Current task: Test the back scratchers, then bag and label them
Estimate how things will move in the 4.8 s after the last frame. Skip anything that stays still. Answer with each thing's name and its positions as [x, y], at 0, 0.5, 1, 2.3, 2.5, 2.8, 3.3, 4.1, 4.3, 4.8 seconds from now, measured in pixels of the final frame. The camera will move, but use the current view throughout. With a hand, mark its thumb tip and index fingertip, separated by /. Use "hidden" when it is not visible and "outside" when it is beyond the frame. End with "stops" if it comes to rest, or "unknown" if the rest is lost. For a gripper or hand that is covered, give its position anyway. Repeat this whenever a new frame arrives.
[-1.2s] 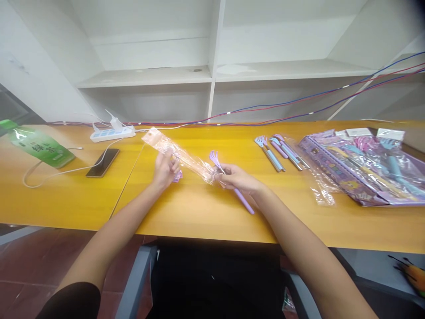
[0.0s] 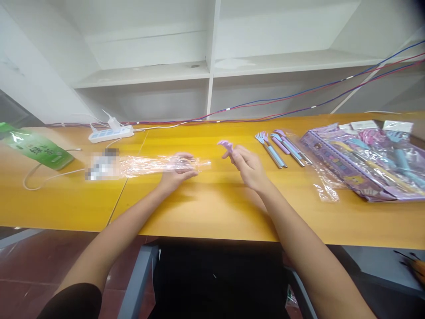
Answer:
purple back scratcher: [239, 162] [231, 170] [225, 170] [207, 165] [204, 167] [197, 167] [184, 160] [188, 155] [184, 154] [179, 154]
clear plastic bag: [154, 165] [156, 165] [156, 164] [150, 146] [152, 145] [162, 146] [164, 147] [184, 148] [177, 146] [173, 147]
left hand: [198, 172]/[191, 159] [199, 175]/[192, 157] [200, 175]/[195, 158] [193, 163]/[185, 154] [197, 168]/[191, 163] [200, 170]/[194, 166] [188, 160]/[180, 156] [205, 182]/[204, 169] [204, 177]/[204, 171] [198, 169]/[197, 169]
right hand: [232, 152]/[223, 160] [217, 168]/[212, 171] [214, 171]/[208, 162] [214, 168]/[216, 169] [209, 172]/[212, 173] [206, 176]/[209, 171] [211, 178]/[206, 174] [204, 185]/[204, 179] [205, 182]/[204, 178] [208, 180]/[206, 181]

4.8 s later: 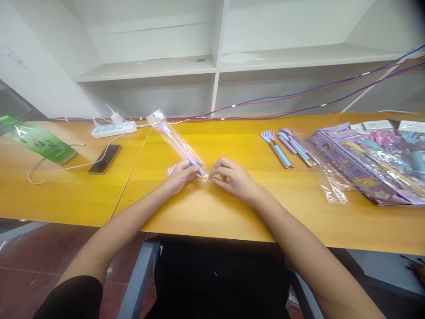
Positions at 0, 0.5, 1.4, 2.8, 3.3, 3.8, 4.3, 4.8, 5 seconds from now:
purple back scratcher: [183, 151] [187, 156] [184, 156] [188, 158] [188, 158] [182, 154] [186, 160] [194, 158] [197, 158]
clear plastic bag: [177, 144] [185, 154] [181, 153] [183, 156] [183, 156] [177, 151] [182, 158] [190, 154] [194, 154]
left hand: [202, 167]/[201, 167] [200, 163]/[199, 156] [204, 168]/[203, 168] [181, 146]/[183, 153] [183, 147]/[184, 154] [178, 140]/[180, 149] [194, 156]/[189, 155] [208, 174]/[209, 171] [208, 176]/[209, 174]
right hand: [212, 179]/[210, 179] [213, 182]/[212, 184] [208, 175]/[205, 174] [213, 178]/[216, 185] [213, 173]/[218, 183] [212, 183]/[210, 173] [211, 181]/[209, 181] [204, 184]/[205, 185] [205, 182]/[207, 183]

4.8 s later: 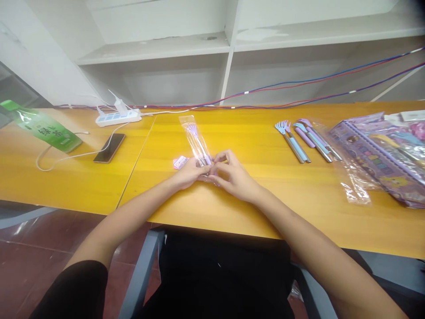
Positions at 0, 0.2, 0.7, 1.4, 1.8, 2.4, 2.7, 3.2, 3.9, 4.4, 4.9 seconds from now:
purple back scratcher: [201, 149] [204, 149] [206, 145] [220, 158] [224, 175] [214, 205] [216, 211] [216, 212] [215, 210] [213, 209] [206, 220]
clear plastic bag: [197, 144] [201, 144] [203, 140] [219, 150] [225, 170] [211, 202] [212, 207] [212, 208] [211, 205] [209, 204] [205, 215]
left hand: [216, 166]/[216, 163] [216, 168]/[217, 166] [214, 170]/[213, 166] [218, 185]/[214, 181] [215, 176]/[214, 175] [209, 159]/[212, 156] [210, 163]/[213, 155] [211, 160]/[207, 160] [210, 159]/[204, 152] [217, 170]/[214, 162] [226, 190]/[229, 178]
right hand: [211, 177]/[212, 177] [212, 175]/[214, 175] [212, 175]/[215, 162] [215, 167]/[213, 166] [232, 148]/[231, 154] [211, 181]/[213, 184] [210, 185]/[211, 187] [210, 185]/[212, 187] [209, 183]/[210, 185] [215, 161]/[215, 162] [180, 171]/[179, 157]

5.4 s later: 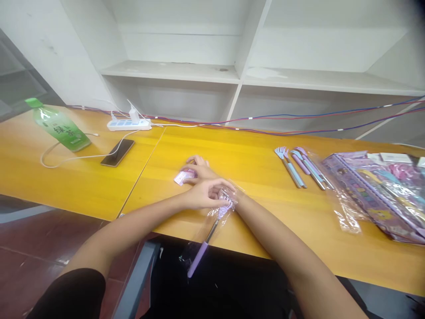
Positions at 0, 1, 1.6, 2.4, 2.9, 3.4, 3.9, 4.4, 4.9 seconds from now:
purple back scratcher: [211, 235] [210, 236] [213, 220] [210, 221] [208, 221] [205, 227] [206, 229] stops
clear plastic bag: [209, 229] [209, 229] [210, 212] [207, 215] [206, 217] [202, 221] [203, 222] [205, 225] [205, 226]
small pink and purple label: [189, 172] [194, 163] [216, 177] [223, 171] [226, 172] [220, 175] [228, 169] [224, 171] [221, 175]
left hand: [231, 205]/[234, 192] [224, 199]/[230, 181] [219, 182]/[215, 158] [219, 183]/[220, 163] [218, 171]/[215, 171] [216, 169]/[213, 165] [220, 174]/[224, 170] [214, 166]/[225, 169] [211, 164]/[223, 171]
right hand: [183, 182]/[180, 171] [196, 162]/[201, 163] [223, 184]/[216, 180] [228, 175]/[224, 175] [230, 177]/[231, 175] [222, 184]/[220, 182] [232, 169]/[233, 180] [230, 172]/[223, 162] [226, 176]/[224, 172]

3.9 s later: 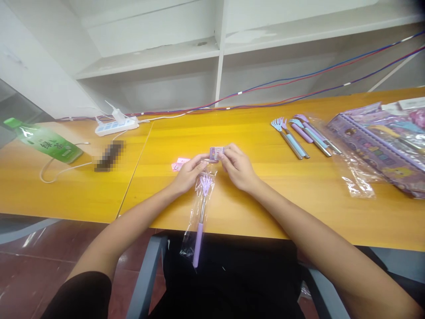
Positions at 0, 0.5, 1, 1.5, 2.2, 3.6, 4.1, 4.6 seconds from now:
purple back scratcher: [201, 219] [201, 220] [202, 222] [201, 223] [202, 218] [211, 210] [289, 185] outside
clear plastic bag: [198, 213] [199, 215] [199, 217] [199, 219] [199, 215] [208, 208] [283, 179] outside
small pink and purple label: [216, 154] [214, 158] [211, 162] [207, 170] [209, 166] [197, 156] [265, 135] hidden
left hand: [208, 162]/[214, 157] [199, 154]/[213, 156] [197, 152]/[212, 157] [198, 153]/[214, 158] [210, 168]/[209, 142] [201, 156]/[196, 154] [199, 158]/[198, 156] [206, 170]/[207, 171]
right hand: [219, 154]/[223, 166] [220, 157]/[211, 149] [217, 162]/[215, 159] [215, 168]/[208, 167] [213, 162]/[212, 154] [204, 210]/[215, 210] [288, 189]/[295, 203] outside

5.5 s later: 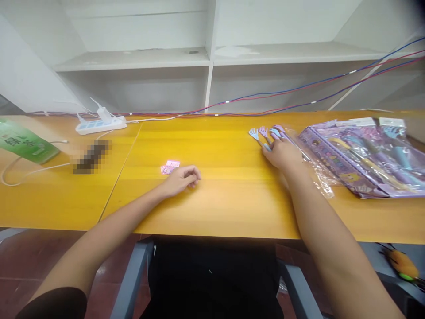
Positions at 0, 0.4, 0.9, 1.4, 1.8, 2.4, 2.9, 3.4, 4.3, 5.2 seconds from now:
blue back scratcher: [266, 147] [255, 153] [212, 159] [231, 150] [230, 157] [227, 155] [218, 158] [209, 156] [202, 169] [205, 171]
left hand: [198, 179]/[199, 180] [198, 179]/[199, 181] [204, 180]/[202, 167] [201, 173]/[199, 174] [199, 173]/[201, 174] [198, 169]/[200, 172] [196, 169]/[197, 169] [192, 165]/[191, 163] [188, 163]/[190, 171] [197, 177]/[199, 175]
right hand: [262, 148]/[271, 142] [251, 157]/[256, 160] [200, 160]/[202, 163] [245, 134]/[242, 143] [251, 132]/[246, 143] [237, 141]/[233, 147] [227, 151]/[222, 155] [240, 138]/[233, 143] [210, 161]/[215, 170] [213, 160]/[213, 165]

